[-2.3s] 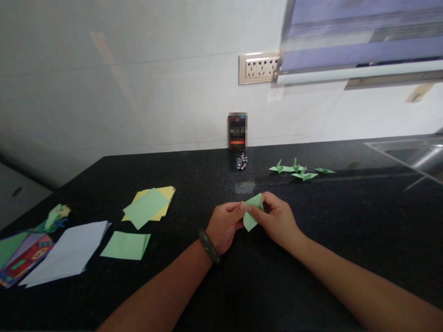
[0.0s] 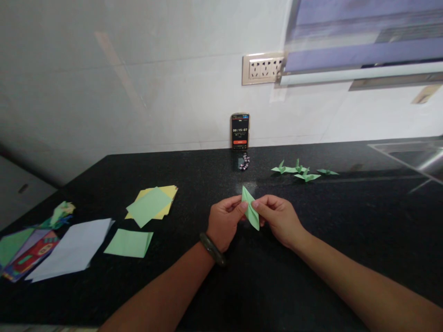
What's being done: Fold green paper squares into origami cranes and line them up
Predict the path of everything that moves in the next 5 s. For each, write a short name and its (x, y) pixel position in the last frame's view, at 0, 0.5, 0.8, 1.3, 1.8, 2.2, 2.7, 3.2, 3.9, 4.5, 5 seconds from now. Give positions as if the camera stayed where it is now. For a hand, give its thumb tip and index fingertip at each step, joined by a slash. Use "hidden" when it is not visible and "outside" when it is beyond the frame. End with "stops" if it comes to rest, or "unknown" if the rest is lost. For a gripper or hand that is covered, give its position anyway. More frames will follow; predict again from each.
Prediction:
partly folded green origami paper: (251, 208) (251, 213) (251, 214) (248, 213) (247, 211) (245, 210) (242, 205) (252, 215) (249, 212) (239, 204) (243, 213)
left hand: (250, 203)/(252, 198) (250, 206)/(250, 212) (254, 207)/(253, 211) (246, 204)/(246, 215) (245, 202)/(244, 215) (242, 200)/(240, 214) (238, 198)/(238, 208) (251, 210)/(250, 223) (247, 206)/(246, 220) (235, 195)/(231, 210) (247, 202)/(245, 212)
right hand: (253, 202)/(254, 210) (251, 207)/(257, 215) (250, 209)/(257, 216) (249, 208)/(258, 220) (248, 210)/(255, 223) (246, 219)/(257, 227) (252, 207)/(253, 220) (244, 219)/(251, 229) (250, 227)/(250, 231) (253, 234)/(253, 238) (248, 214)/(252, 221)

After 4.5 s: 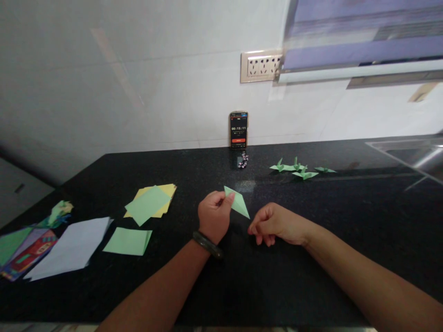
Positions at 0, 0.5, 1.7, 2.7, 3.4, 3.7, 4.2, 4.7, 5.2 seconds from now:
partly folded green origami paper: (237, 202) (241, 210) (246, 215) (251, 205) (254, 202) (253, 205) (251, 208) (246, 208) (247, 209)
left hand: (233, 193)/(230, 207) (245, 200)/(244, 209) (254, 207)/(257, 220) (256, 210)/(256, 205) (254, 210)/(259, 206) (253, 208)/(260, 209) (252, 205)/(253, 198) (246, 199)/(250, 201) (245, 199)/(249, 201)
right hand: (251, 231)/(251, 235) (246, 212)/(250, 218) (254, 210)/(246, 204) (255, 199)/(256, 188) (255, 207)/(252, 189) (254, 210)/(251, 186) (256, 198)/(252, 193) (256, 199)/(249, 198) (255, 200)/(248, 197)

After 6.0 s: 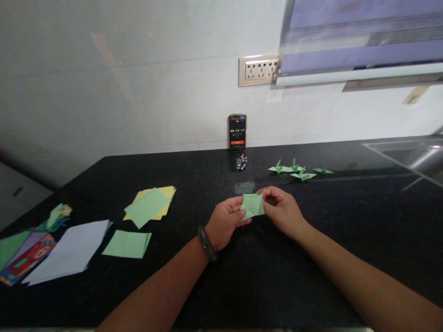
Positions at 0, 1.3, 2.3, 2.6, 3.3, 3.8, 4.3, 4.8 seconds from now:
partly folded green origami paper: (252, 206) (248, 204) (251, 214) (251, 215) (255, 214) (255, 211) (251, 213) (256, 211)
left hand: (252, 211)/(254, 199) (240, 199)/(247, 198) (253, 206)/(260, 210) (256, 207)/(260, 214) (248, 201)/(254, 206) (255, 216)/(256, 210) (245, 213)/(251, 209) (243, 209)/(250, 210)
right hand: (258, 202)/(260, 200) (248, 219)/(241, 206) (253, 202)/(252, 208) (255, 201)/(252, 209) (257, 197)/(259, 208) (261, 199)/(265, 212) (256, 204)/(260, 216) (261, 194)/(265, 207)

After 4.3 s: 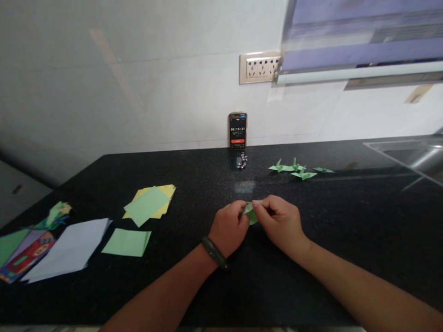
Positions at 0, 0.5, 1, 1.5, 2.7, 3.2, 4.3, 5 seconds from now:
partly folded green origami paper: (251, 212) (256, 211) (254, 214) (252, 212) (255, 220) (245, 204) (245, 213) (243, 210)
left hand: (245, 212)/(251, 208) (243, 208)/(250, 209) (251, 207)/(252, 213) (251, 204)/(252, 215) (256, 215)/(256, 217) (245, 202)/(247, 201) (244, 200)/(243, 211) (240, 198)/(241, 209)
right hand: (256, 204)/(260, 216) (261, 194)/(265, 206) (259, 199)/(263, 211) (258, 197)/(262, 210) (253, 200)/(260, 211) (250, 201)/(244, 205) (248, 203)/(249, 211) (245, 210)/(244, 221)

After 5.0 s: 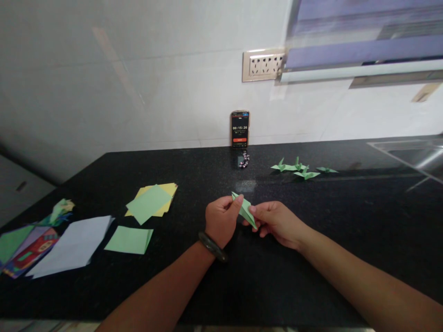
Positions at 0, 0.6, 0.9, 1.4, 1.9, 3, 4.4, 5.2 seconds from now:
right hand: (247, 209)/(246, 220) (246, 212)/(248, 223) (247, 214)/(248, 224) (248, 211)/(252, 218) (248, 211)/(256, 219) (252, 213)/(253, 215) (256, 216)/(253, 217) (258, 196)/(257, 197)

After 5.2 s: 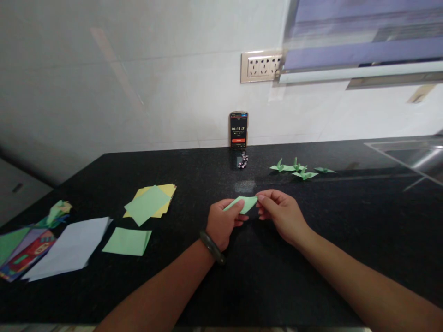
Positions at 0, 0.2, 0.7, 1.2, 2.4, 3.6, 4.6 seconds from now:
partly folded green origami paper: (243, 204) (246, 203) (247, 204) (251, 207) (251, 206) (253, 215) (250, 208)
left hand: (246, 200)/(245, 204) (244, 201)/(247, 207) (246, 203)/(249, 204) (250, 211)/(247, 203) (251, 212)/(248, 206) (258, 213)/(257, 213) (253, 208)/(247, 201)
right hand: (257, 197)/(256, 198) (258, 194)/(258, 196) (256, 200)/(256, 195) (259, 199)/(255, 196) (253, 200)/(251, 203) (260, 193)/(260, 214) (251, 206)/(256, 212)

